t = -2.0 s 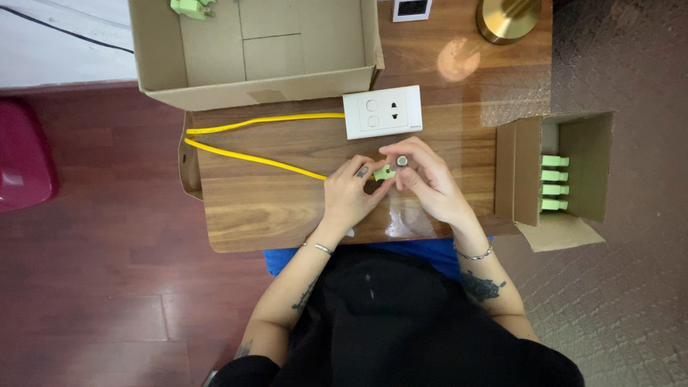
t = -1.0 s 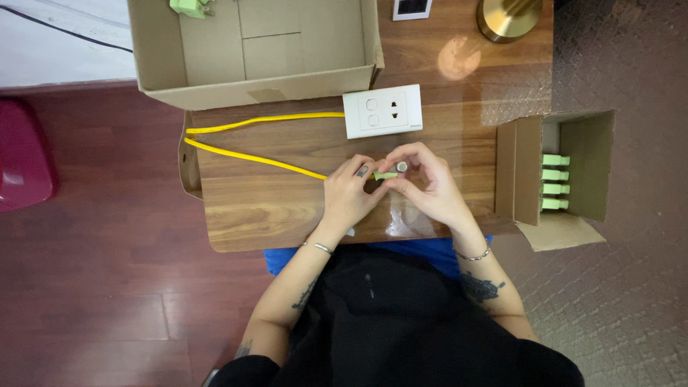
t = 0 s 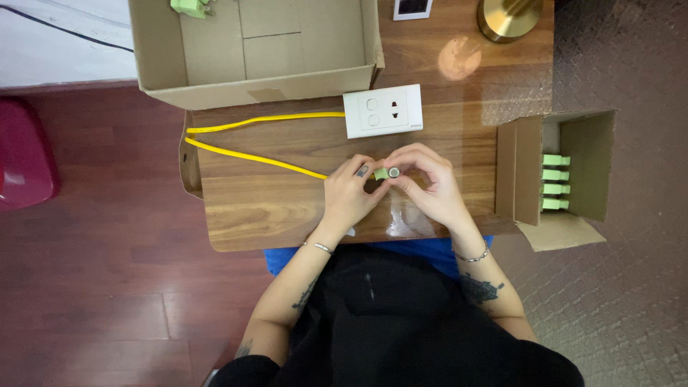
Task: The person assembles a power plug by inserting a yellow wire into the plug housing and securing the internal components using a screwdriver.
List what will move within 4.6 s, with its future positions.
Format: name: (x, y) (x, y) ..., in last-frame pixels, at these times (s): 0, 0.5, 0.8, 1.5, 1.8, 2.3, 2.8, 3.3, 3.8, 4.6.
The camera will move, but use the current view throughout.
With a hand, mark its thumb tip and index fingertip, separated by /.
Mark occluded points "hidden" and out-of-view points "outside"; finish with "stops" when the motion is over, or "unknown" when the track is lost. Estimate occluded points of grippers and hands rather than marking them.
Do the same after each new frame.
clear-handled screwdriver: (393, 172) (398, 171) (432, 163) (453, 124) stops
left hand: (387, 180)/(382, 167) (387, 179)/(383, 166) (390, 179)/(382, 166) (391, 179)/(382, 165) (391, 180)/(382, 165) (387, 183)/(383, 165) (387, 183)/(385, 167) (385, 188)/(384, 168) (373, 186)/(373, 167) (365, 179)/(367, 177)
right hand: (384, 178)/(384, 165) (391, 176)/(391, 164) (431, 163)/(435, 154) (457, 145)/(460, 140) (450, 148)/(452, 141) (412, 159)/(409, 146) (415, 157)/(411, 150) (393, 182)/(395, 167) stops

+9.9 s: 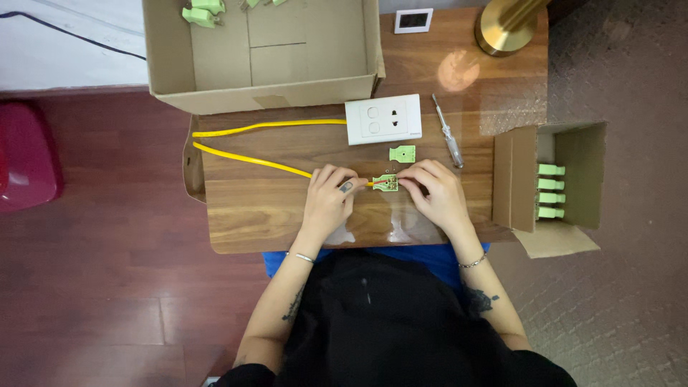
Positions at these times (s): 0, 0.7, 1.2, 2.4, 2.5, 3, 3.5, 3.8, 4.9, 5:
brass plug pin: (397, 178) (400, 178) (405, 166) stops
left hand: (355, 186)/(365, 185) (360, 182)/(364, 184) (362, 183)/(365, 183) (363, 183)/(364, 183) (363, 183)/(364, 183) (363, 183)/(364, 183) (360, 186)/(364, 185) (355, 188)/(363, 186) (370, 155)/(378, 153) (367, 156)/(375, 154)
right hand: (401, 179)/(399, 177) (404, 178)/(402, 177) (414, 170)/(413, 171) (403, 186)/(402, 183) (406, 183)/(406, 181) (411, 177)/(410, 175) (396, 188)/(398, 174) stops

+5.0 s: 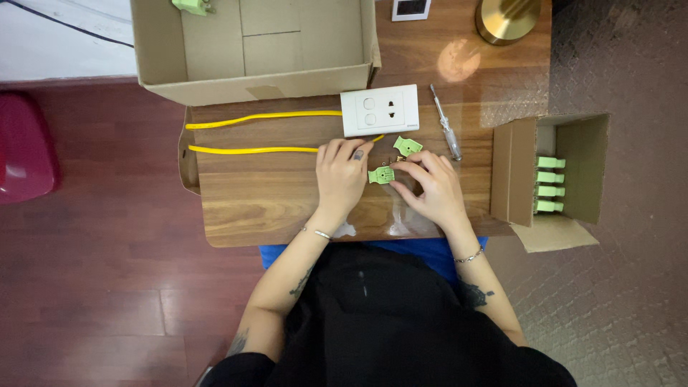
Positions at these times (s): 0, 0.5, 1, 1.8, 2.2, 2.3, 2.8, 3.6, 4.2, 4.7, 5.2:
brass plug pin: hidden hidden (402, 167) (401, 168) (393, 177) stops
left hand: (363, 148)/(371, 146) (363, 160)/(368, 154) (379, 184)/(380, 166) stops
right hand: (393, 183)/(394, 167) (392, 182)/(394, 168) (405, 169)/(406, 166) (408, 171)/(408, 170) (399, 180)/(399, 177) (399, 180)/(399, 177) (403, 173)/(403, 170) (411, 165)/(411, 162) (411, 165)/(411, 163) (411, 165)/(411, 163) (410, 168)/(407, 170)

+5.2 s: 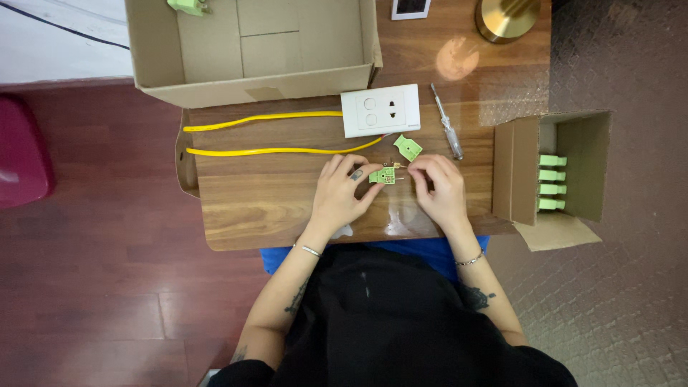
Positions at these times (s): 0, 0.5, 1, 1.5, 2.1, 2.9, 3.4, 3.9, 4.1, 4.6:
green plug cover half: (407, 147) (407, 147) (407, 147) (406, 151) (409, 152) (402, 161) (386, 177) stops
right hand: (411, 168)/(409, 170) (403, 170)/(401, 172) (404, 170)/(400, 168) (410, 163)/(410, 153) (412, 160)/(416, 145) (400, 173)/(408, 154) (390, 185)/(391, 169) (390, 185)/(390, 170) (389, 185)/(390, 172) (395, 184)/(395, 176)

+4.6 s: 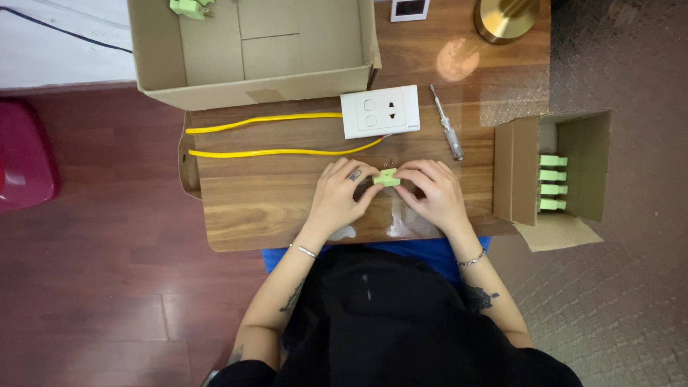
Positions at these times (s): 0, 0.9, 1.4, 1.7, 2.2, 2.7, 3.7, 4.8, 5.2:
green plug cover half: (387, 176) (386, 177) (386, 175) (385, 175) (387, 175) (393, 175) (389, 174) (379, 156) (379, 157)
green plug base half: (387, 182) (386, 180) (386, 178) (385, 179) (387, 178) (393, 178) (389, 179) (380, 160) (380, 160)
brass plug pin: hidden (403, 173) (403, 171) (402, 171) (403, 171) (404, 171) (404, 170) (385, 140) (387, 141)
brass plug pin: hidden (403, 180) (403, 179) (402, 179) (403, 179) (404, 178) (403, 179) (392, 144) (392, 145)
left hand: (380, 187)/(379, 176) (366, 175)/(374, 172) (365, 173)/(368, 165) (367, 171)/(366, 169) (374, 176)/(373, 172) (385, 181)/(385, 176) (377, 186)/(385, 176) (378, 169)/(375, 157) (376, 169)/(375, 157)
right hand: (396, 185)/(395, 177) (394, 185)/(395, 168) (393, 183)/(395, 167) (393, 183)/(396, 167) (394, 184)/(396, 168) (394, 184)/(396, 167) (393, 185)/(396, 165) (395, 166)/(398, 158) (396, 162)/(398, 159)

